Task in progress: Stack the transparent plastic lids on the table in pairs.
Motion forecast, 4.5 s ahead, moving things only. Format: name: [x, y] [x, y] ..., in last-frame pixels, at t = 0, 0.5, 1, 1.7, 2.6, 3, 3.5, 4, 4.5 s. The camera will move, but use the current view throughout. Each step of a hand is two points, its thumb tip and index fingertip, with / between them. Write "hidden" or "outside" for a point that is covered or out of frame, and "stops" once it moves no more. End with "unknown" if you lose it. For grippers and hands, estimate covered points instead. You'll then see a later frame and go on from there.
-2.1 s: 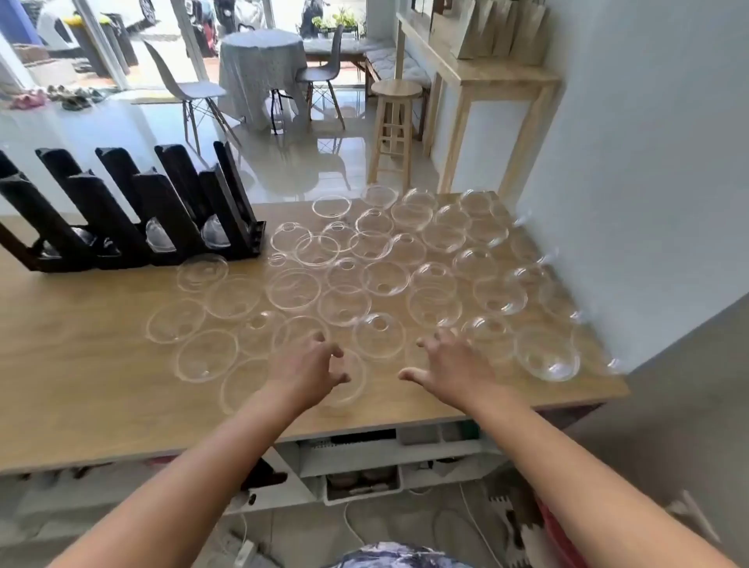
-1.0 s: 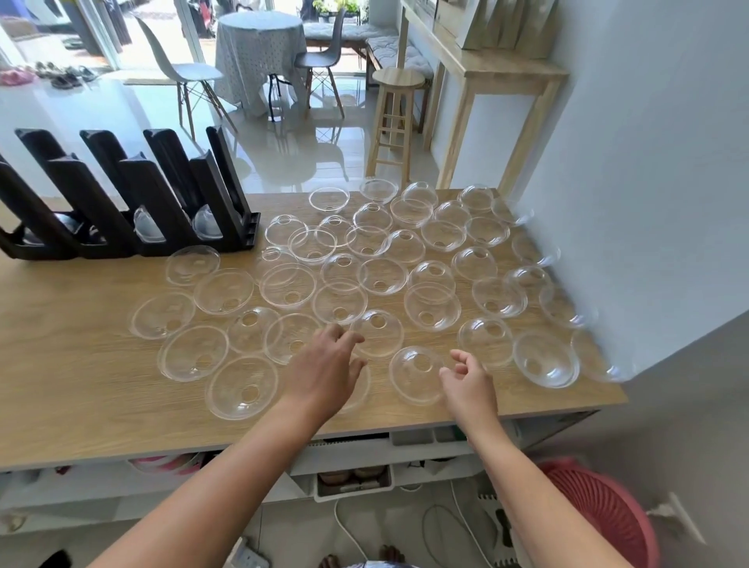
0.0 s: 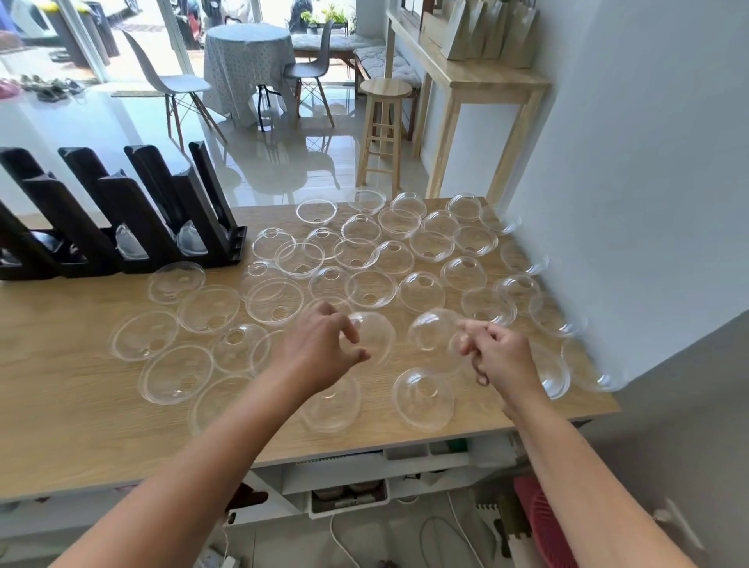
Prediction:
clear dome lid: [367, 338] [342, 400] [342, 402] [324, 407] [324, 407] hidden hidden hidden hidden
clear dome lid: [439, 338] [418, 391] [408, 392] [400, 387] [400, 387] hidden hidden hidden hidden
clear dome lid: [220, 405] [220, 405] [220, 405] [220, 405] [294, 363] [330, 395] [335, 395] [334, 394] [333, 388]
clear dome lid: [272, 353] [272, 353] [272, 353] [272, 353] [370, 327] [411, 382] [405, 387] [399, 386] [421, 390]
left hand: [372, 352]/[357, 341] [350, 407]/[339, 387] [345, 425]/[337, 362] [251, 441]/[238, 409] [258, 373]/[274, 370] [298, 383]/[309, 378] [350, 424]/[329, 354] [342, 431]/[332, 363] [450, 357]/[453, 331]
right hand: [467, 325]/[457, 336] [455, 390]/[445, 383] [395, 415]/[414, 354] [294, 385]/[300, 360] [401, 311]/[389, 308] [441, 367]/[429, 375] [395, 393]/[423, 338] [395, 418]/[406, 353] [500, 386]/[515, 359]

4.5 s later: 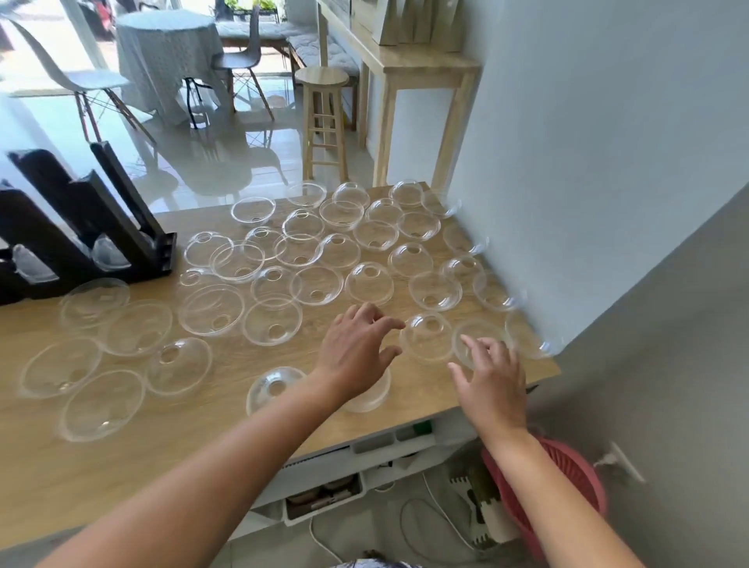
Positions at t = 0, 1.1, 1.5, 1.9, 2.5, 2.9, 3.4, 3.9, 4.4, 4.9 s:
clear dome lid: [426, 337] [347, 299] [286, 387] [283, 393] [283, 393] [283, 393] [283, 393] hidden hidden hidden
clear dome lid: [480, 343] [424, 322] [366, 367] [360, 375] [360, 375] [360, 375] [360, 375] hidden hidden hidden
clear dome lid: [272, 321] [272, 321] [272, 321] [272, 321] [272, 321] [283, 321] [262, 313] [275, 387] [282, 392] [282, 392]
clear dome lid: [316, 286] [316, 286] [316, 286] [316, 286] [316, 286] [316, 285] [343, 285] [351, 370] [317, 378] [317, 378]
left hand: [401, 345]/[402, 319] [356, 304]/[338, 295] [296, 389]/[278, 380] [304, 415]/[289, 347] [271, 339]/[267, 314] [274, 338]/[276, 332] [220, 315]/[233, 307] [238, 376]/[250, 376] [305, 425]/[273, 350] [287, 401]/[240, 343]
right hand: [452, 367]/[464, 339] [454, 317]/[448, 305] [397, 358]/[388, 355] [362, 360]/[376, 332] [341, 321]/[339, 296] [334, 301]/[334, 297] [378, 274]/[367, 269] [388, 355]/[375, 352] [336, 405]/[342, 334] [320, 377]/[332, 316]

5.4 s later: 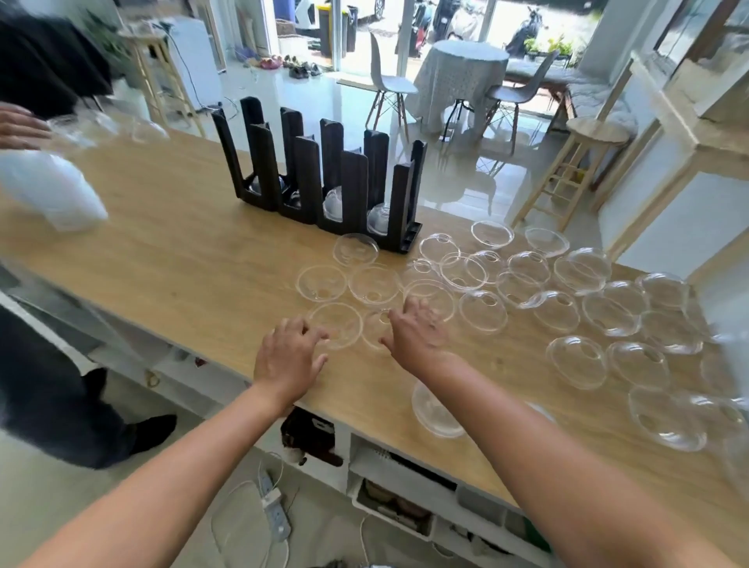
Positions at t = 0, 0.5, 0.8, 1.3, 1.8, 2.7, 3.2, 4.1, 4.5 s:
clear dome lid: [335, 326] [323, 333] [368, 315] [441, 385] [438, 396] [438, 396] [438, 396] hidden hidden
clear dome lid: [379, 330] [376, 330] [427, 305] [534, 416] [530, 433] hidden hidden hidden hidden
clear dome lid: [322, 283] [322, 283] [322, 283] [322, 283] [322, 283] [322, 283] [317, 284] [441, 382] [442, 390]
clear dome lid: [376, 285] [376, 285] [376, 285] [376, 285] [376, 285] [376, 285] [368, 274] [536, 428] [522, 433]
left hand: [324, 360]/[324, 337] [320, 351]/[317, 346] [337, 311]/[345, 311] [417, 359]/[427, 368] [458, 389]/[446, 342] [312, 307]/[312, 284] [310, 289]/[309, 289] [413, 355]/[429, 358] [458, 398]/[448, 335]
right hand: [381, 335]/[393, 315] [371, 344]/[386, 336] [418, 326]/[434, 328] [528, 417]/[555, 424] [512, 447]/[547, 391] [383, 315]/[385, 296] [375, 288]/[373, 291] [575, 428]/[560, 427] [549, 421]/[579, 397]

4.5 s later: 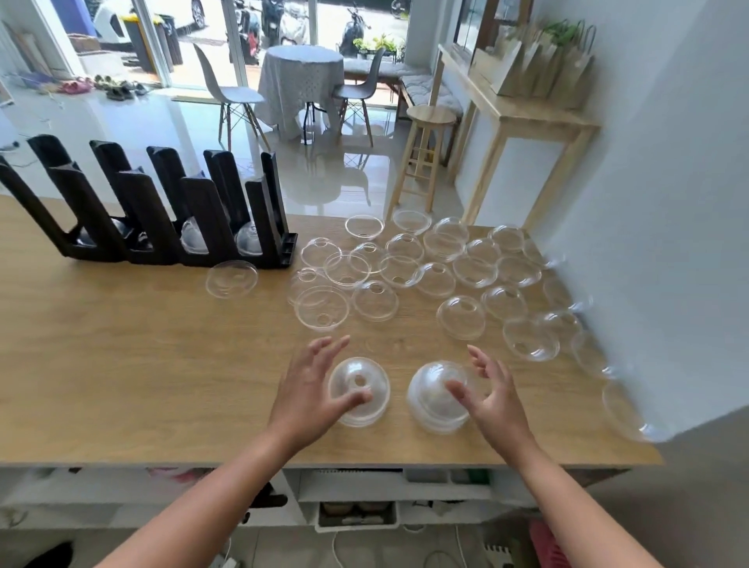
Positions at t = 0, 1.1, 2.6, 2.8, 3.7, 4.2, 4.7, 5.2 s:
clear dome lid: [232, 279] [234, 277] [356, 383] [356, 386] [362, 381] stops
clear dome lid: [322, 308] [322, 308] [447, 380] [442, 385] [438, 394] stops
clear dome lid: [530, 340] [530, 340] [530, 340] [530, 340] [530, 340] [530, 340] [532, 346] [449, 312]
clear dome lid: [632, 411] [632, 411] [632, 411] [632, 411] [632, 411] [632, 411] [631, 405] [531, 355]
left hand: [369, 392]/[346, 336] [236, 303]/[237, 279] [329, 361]/[345, 365] [325, 363]/[337, 361] [377, 407]/[364, 332] [514, 357]/[527, 337] [521, 351]/[521, 350] [424, 281]/[427, 296]
right hand: [449, 380]/[467, 349] [334, 336]/[330, 310] [475, 374]/[464, 369] [477, 384]/[462, 377] [437, 403]/[463, 347] [599, 421]/[617, 401] [620, 428]/[622, 426] [571, 354]/[556, 345]

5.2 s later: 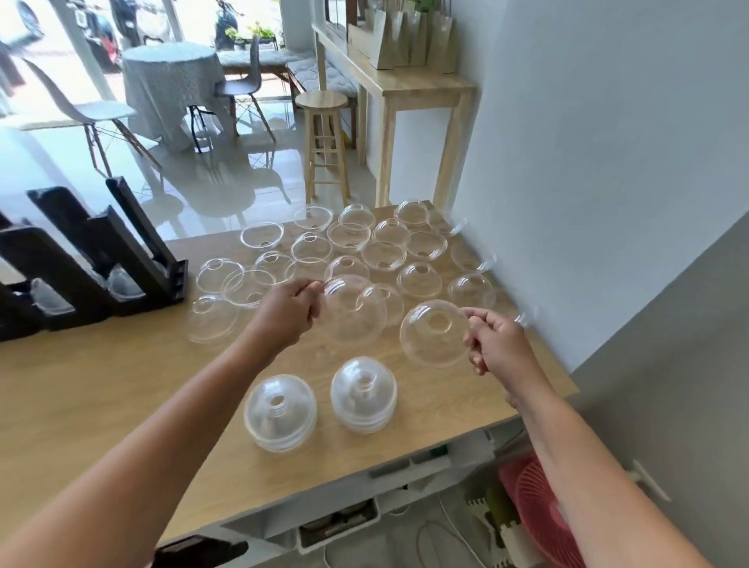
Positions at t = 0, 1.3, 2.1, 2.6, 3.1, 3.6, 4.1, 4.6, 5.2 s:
clear dome lid: [351, 309] [283, 403] [283, 403] [283, 403] [283, 403] hidden hidden hidden hidden
clear dome lid: [435, 333] [361, 392] [361, 392] [361, 392] [361, 392] hidden hidden hidden hidden
clear dome lid: [472, 293] [472, 293] [472, 293] [464, 300] [318, 319] [279, 404] [282, 399] [277, 400] hidden
clear dome lid: [515, 312] [515, 312] [515, 312] [498, 316] [397, 330] [363, 383] [354, 390] [360, 385] [360, 385]
left hand: [317, 285]/[323, 300] [303, 443]/[274, 368] [457, 295]/[474, 274] [469, 302]/[461, 299] [328, 323]/[307, 320] [298, 402]/[276, 393] [310, 441]/[277, 362] [303, 425]/[253, 360] [234, 419]/[259, 436]
right hand: [473, 320]/[459, 314] [336, 398]/[350, 345] [504, 338]/[507, 312] [506, 322]/[508, 326] [430, 312]/[419, 317] [385, 355]/[375, 359] [337, 420]/[338, 341] [335, 407]/[342, 336] [287, 376]/[295, 376]

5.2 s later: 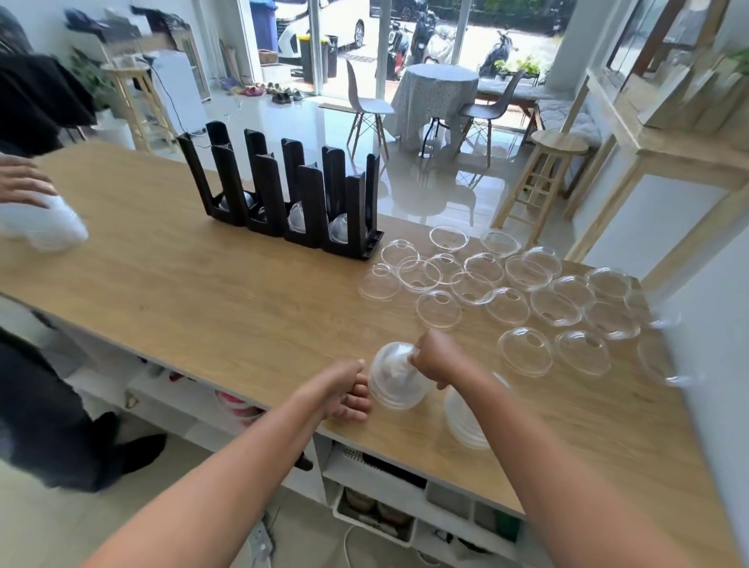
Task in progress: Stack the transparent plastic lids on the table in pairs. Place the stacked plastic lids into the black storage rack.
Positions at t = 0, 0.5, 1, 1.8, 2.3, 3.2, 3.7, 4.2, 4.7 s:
stack of clear dome lids: [399, 376] [407, 359] [396, 341] [293, 114] [287, 129] [295, 190] [296, 198] stops
left hand: [363, 364]/[372, 388] [380, 359]/[382, 372] [373, 345]/[376, 345] [283, 138]/[291, 136] [288, 157]/[291, 153] [293, 209]/[295, 209] [295, 213]/[299, 220] [288, 218]/[290, 221] [360, 262]/[364, 258]
right hand: [417, 357]/[422, 361] [426, 342]/[436, 340] [407, 315]/[417, 335] [289, 94]/[304, 101] [277, 116]/[293, 117] [296, 179]/[305, 162] [295, 186]/[306, 174] [299, 149]/[310, 155] [430, 224]/[429, 234]

